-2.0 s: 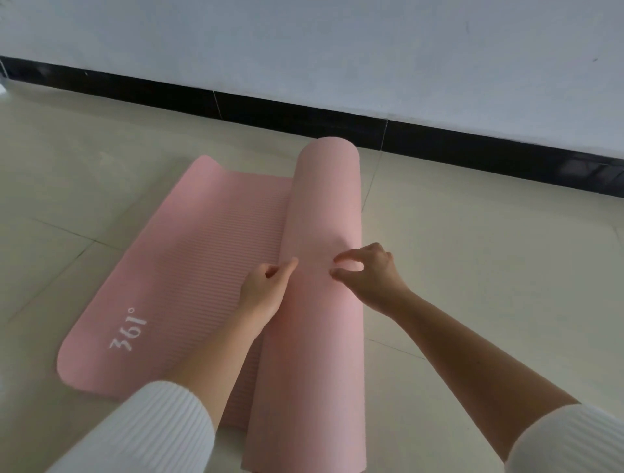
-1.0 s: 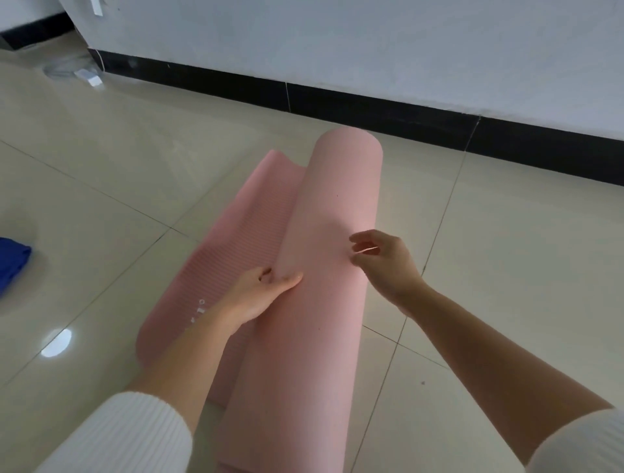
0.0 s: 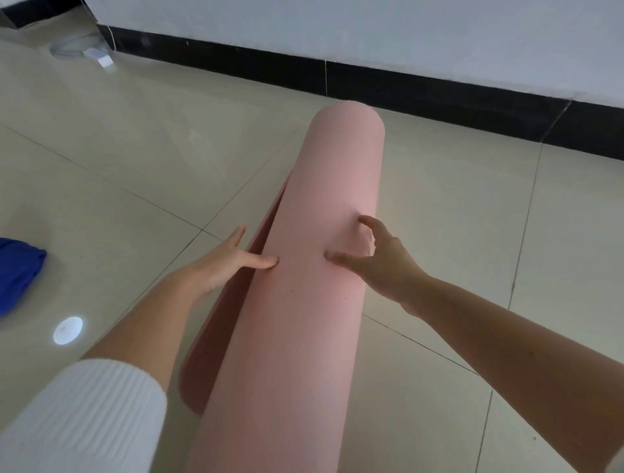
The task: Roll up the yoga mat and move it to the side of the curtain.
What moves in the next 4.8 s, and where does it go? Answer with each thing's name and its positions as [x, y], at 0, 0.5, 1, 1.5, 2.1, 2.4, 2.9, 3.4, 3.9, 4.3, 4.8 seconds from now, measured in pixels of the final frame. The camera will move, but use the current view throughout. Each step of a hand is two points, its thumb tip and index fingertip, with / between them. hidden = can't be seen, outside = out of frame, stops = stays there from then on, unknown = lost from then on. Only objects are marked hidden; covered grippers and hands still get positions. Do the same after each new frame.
pink yoga mat: [312, 273] [338, 292] [505, 253] outside outside hidden outside outside hidden hidden hidden
left hand: [283, 264]/[252, 226] [331, 270]/[301, 246] outside/[566, 233] unknown
right hand: [327, 249]/[357, 211] [382, 288]/[376, 277] outside unknown

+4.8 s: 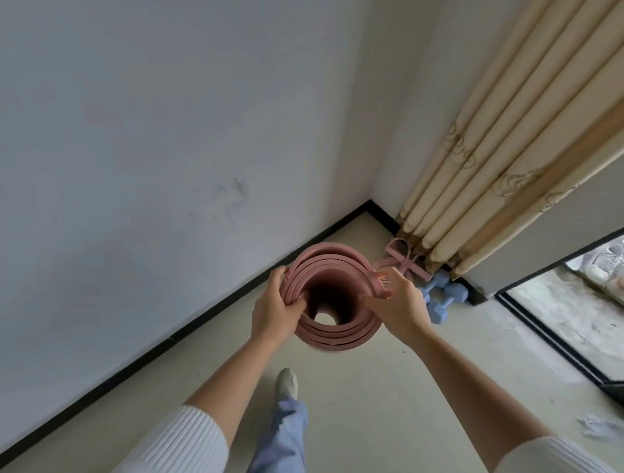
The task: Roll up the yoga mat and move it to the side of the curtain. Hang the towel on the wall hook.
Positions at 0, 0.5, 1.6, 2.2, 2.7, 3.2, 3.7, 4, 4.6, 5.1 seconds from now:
pink yoga mat: [331, 296] [370, 233] [388, 199] [383, 188] stops
left hand: [307, 295]/[291, 267] [369, 185]/[360, 170] [397, 149]/[388, 142] [378, 150]/[367, 145] [310, 238]/[293, 232] outside unknown
right hand: [362, 296]/[371, 275] [410, 190]/[413, 183] [413, 159]/[414, 156] [395, 156]/[399, 147] [328, 224]/[319, 209] outside unknown

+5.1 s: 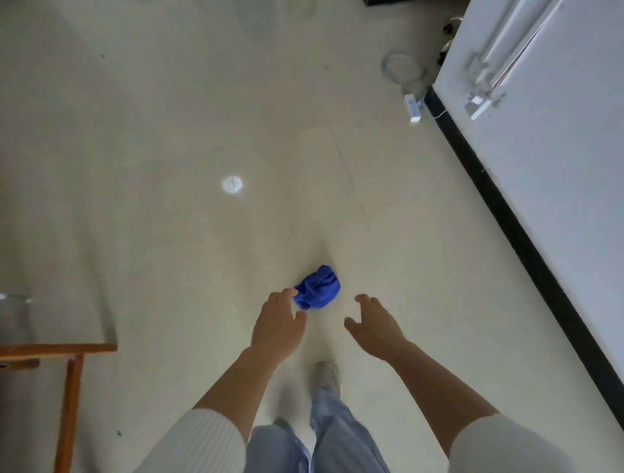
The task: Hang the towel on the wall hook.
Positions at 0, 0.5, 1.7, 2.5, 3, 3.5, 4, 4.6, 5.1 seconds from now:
blue towel: [317, 288] [317, 288] [349, 244] outside hidden hidden hidden hidden hidden
left hand: [298, 308]/[295, 286] [285, 279]/[287, 273] [326, 234]/[317, 238] outside unknown
right hand: [347, 317]/[357, 297] [324, 294]/[334, 289] [368, 252]/[370, 263] unknown

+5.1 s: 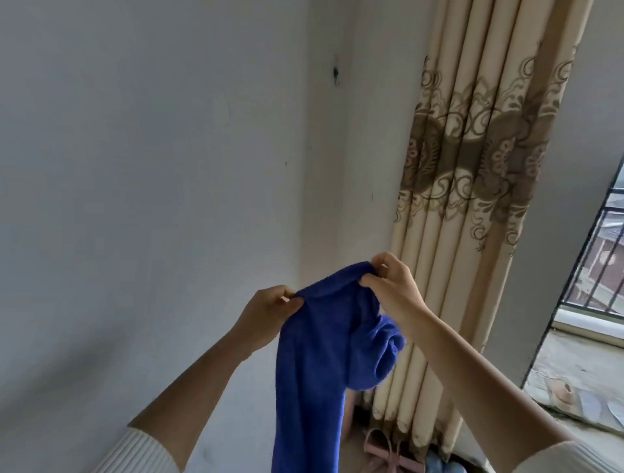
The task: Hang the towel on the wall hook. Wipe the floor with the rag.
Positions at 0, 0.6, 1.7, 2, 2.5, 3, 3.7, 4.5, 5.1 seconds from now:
blue towel: [327, 356] [324, 228] [338, 142] [343, 144] [352, 147] hidden hidden hidden hidden
left hand: [301, 299]/[301, 310] [331, 160]/[329, 167] [331, 85]/[329, 91] [331, 106]/[327, 106] [269, 145]/[266, 133] outside unknown
right hand: [365, 279]/[366, 271] [342, 176]/[340, 176] [344, 94]/[339, 91] [342, 101]/[337, 93] [288, 154]/[284, 141] outside unknown

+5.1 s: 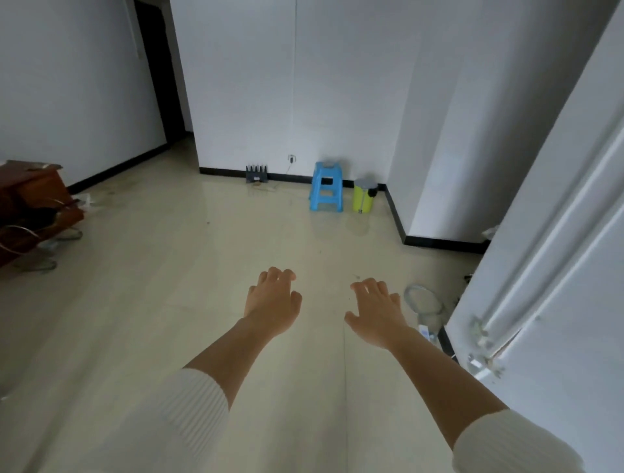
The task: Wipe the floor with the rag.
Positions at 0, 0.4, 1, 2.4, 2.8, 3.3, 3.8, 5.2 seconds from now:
small grey-brown rag: hidden [328, 165] [328, 165] [328, 165] [328, 165] [329, 168] [326, 162] [289, 146]
left hand: [294, 288]/[293, 272] [296, 192]/[296, 186] [312, 155]/[310, 153] [321, 139]/[319, 140] [322, 153]/[320, 154] [322, 169]/[318, 168] [320, 163]/[318, 163] [296, 149]/[290, 149]
right hand: [348, 310]/[353, 283] [324, 207]/[328, 197] [329, 162]/[332, 157] [336, 141]/[337, 141] [331, 153]/[332, 154] [329, 169]/[330, 169] [328, 160]/[328, 162] [287, 142]/[289, 141]

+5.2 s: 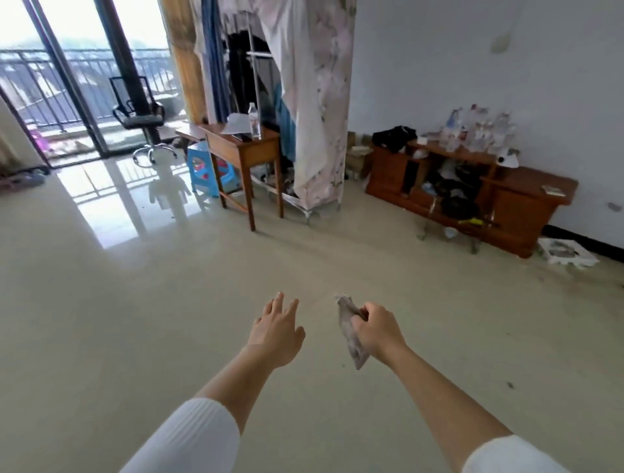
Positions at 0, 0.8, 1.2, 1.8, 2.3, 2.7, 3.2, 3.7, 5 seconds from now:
small grey-brown rag: [351, 330] [178, 179] [132, 147] [108, 119] [71, 113] [53, 112] [32, 118] [23, 150] [19, 213]
left hand: [302, 322]/[295, 293] [144, 184]/[131, 177] [98, 152]/[86, 147] [80, 124]/[69, 122] [45, 118]/[36, 119] [27, 117]/[19, 118] [14, 127]/[6, 130] [11, 160]/[5, 165] [30, 222]/[22, 229]
right hand: [356, 315]/[362, 325] [178, 172]/[174, 175] [131, 141]/[129, 145] [105, 115]/[107, 118] [67, 110]/[71, 113] [49, 110]/[53, 113] [26, 117]/[31, 119] [21, 150]/[26, 149] [18, 215]/[11, 215]

